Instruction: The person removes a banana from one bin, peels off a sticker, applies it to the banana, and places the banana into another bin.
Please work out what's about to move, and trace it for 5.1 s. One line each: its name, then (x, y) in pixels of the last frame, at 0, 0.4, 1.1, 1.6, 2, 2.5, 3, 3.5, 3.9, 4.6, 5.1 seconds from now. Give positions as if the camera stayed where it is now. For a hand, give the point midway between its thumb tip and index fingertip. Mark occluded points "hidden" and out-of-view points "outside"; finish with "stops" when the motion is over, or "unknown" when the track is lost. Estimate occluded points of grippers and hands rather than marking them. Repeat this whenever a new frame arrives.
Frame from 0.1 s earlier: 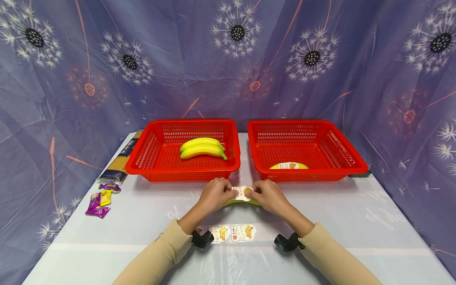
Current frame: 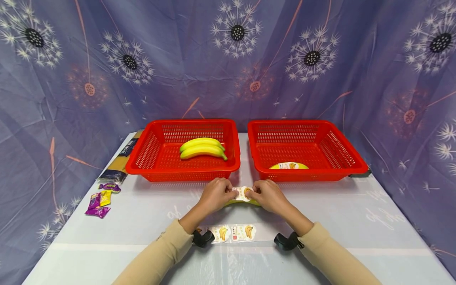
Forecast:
yellow banana: (242, 199) (242, 199) (242, 197) (241, 196) (242, 196) (242, 196) (241, 195) (241, 195) (243, 196) (243, 197) (266, 171)
white sticker with banana picture: (242, 193) (242, 194) (242, 195) (242, 195) (242, 194) (242, 194) (242, 194) (243, 195) (243, 195) (243, 196) (262, 169)
left hand: (234, 196) (234, 197) (232, 193) (238, 196) (238, 196) (235, 197) (231, 197) (226, 200) (226, 200) (226, 201) (244, 178)
right hand: (252, 198) (251, 198) (256, 197) (246, 197) (243, 197) (246, 196) (248, 196) (254, 199) (288, 189) (318, 171) (317, 170)

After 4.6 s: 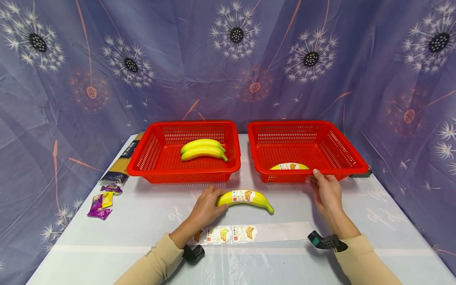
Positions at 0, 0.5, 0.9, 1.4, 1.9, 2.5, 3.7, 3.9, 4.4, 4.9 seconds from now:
yellow banana: (243, 197) (266, 171) (295, 145) (297, 145) (288, 156) (286, 159) stops
white sticker with banana picture: (243, 196) (262, 170) (290, 143) (295, 144) (288, 154) (285, 157) stops
left hand: (226, 201) (244, 178) (273, 151) (281, 153) (277, 156) (277, 160) (216, 142) (202, 142) (191, 149) (192, 151)
right hand: (318, 171) (317, 170) (318, 170) (317, 171) (317, 171) (317, 170) (250, 177) (238, 170) (232, 160) (232, 161)

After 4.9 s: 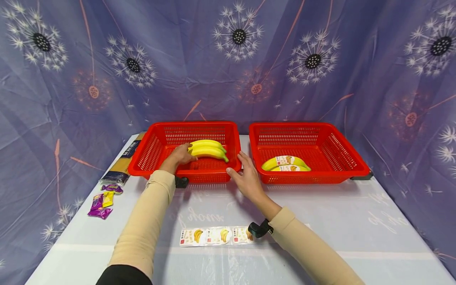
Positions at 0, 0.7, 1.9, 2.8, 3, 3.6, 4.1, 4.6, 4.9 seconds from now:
yellow banana: (206, 152) (205, 153) (215, 196) (240, 200) stops
left hand: (193, 152) (191, 152) (198, 199) (227, 204) (229, 204) (224, 207) (228, 235) (229, 238) (228, 239)
right hand: (233, 162) (232, 163) (233, 162) (233, 162) (233, 162) (241, 189) (249, 231) (247, 235) (247, 237)

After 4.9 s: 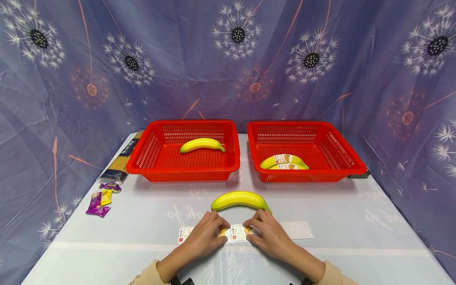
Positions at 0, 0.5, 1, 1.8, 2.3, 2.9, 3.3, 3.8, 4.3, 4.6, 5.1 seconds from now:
white sticker with banana picture: (242, 233) (242, 233) (242, 234) (246, 215) (243, 204) (241, 196) stops
left hand: (227, 237) (227, 237) (227, 237) (234, 217) (234, 206) (231, 199) (232, 201) (231, 198) (233, 198) stops
right hand: (246, 235) (248, 232) (251, 238) (256, 218) (252, 207) (249, 199) (249, 202) (251, 200) (249, 200) (244, 200) (244, 200)

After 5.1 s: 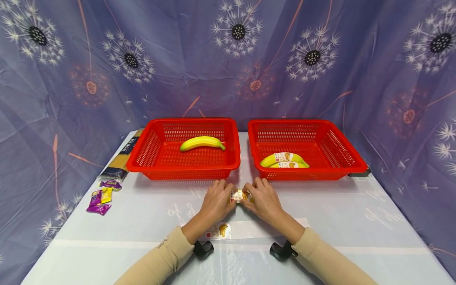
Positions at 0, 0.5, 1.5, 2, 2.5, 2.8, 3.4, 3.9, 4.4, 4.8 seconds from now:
yellow banana: (240, 196) (240, 197) (240, 197) (241, 198) (241, 198) (242, 198) (255, 185) (290, 148) (292, 152) (290, 156)
white sticker with banana picture: (240, 196) (240, 196) (240, 196) (241, 197) (241, 196) (241, 196) (253, 184) (286, 147) (291, 150) (290, 154)
left hand: (235, 198) (233, 198) (227, 199) (226, 201) (227, 201) (226, 201) (237, 190) (272, 151) (279, 154) (279, 158)
right hand: (244, 199) (248, 200) (247, 199) (255, 200) (302, 181) (319, 172) stops

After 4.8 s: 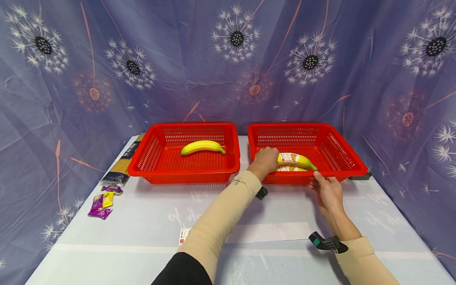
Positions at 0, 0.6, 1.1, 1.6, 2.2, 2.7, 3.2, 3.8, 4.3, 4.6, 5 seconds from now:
yellow banana: (203, 146) (203, 146) (203, 146) (203, 146) (203, 146) (203, 146) (203, 143) (204, 143) (204, 138) (202, 128) (202, 155)
left hand: (279, 162) (276, 154) (238, 158) (197, 143) (185, 130) (187, 139) (188, 143) (191, 141) (191, 137) (185, 133) (182, 163)
right hand: (319, 173) (312, 179) (277, 181) (239, 171) (232, 160) (231, 163) unknown

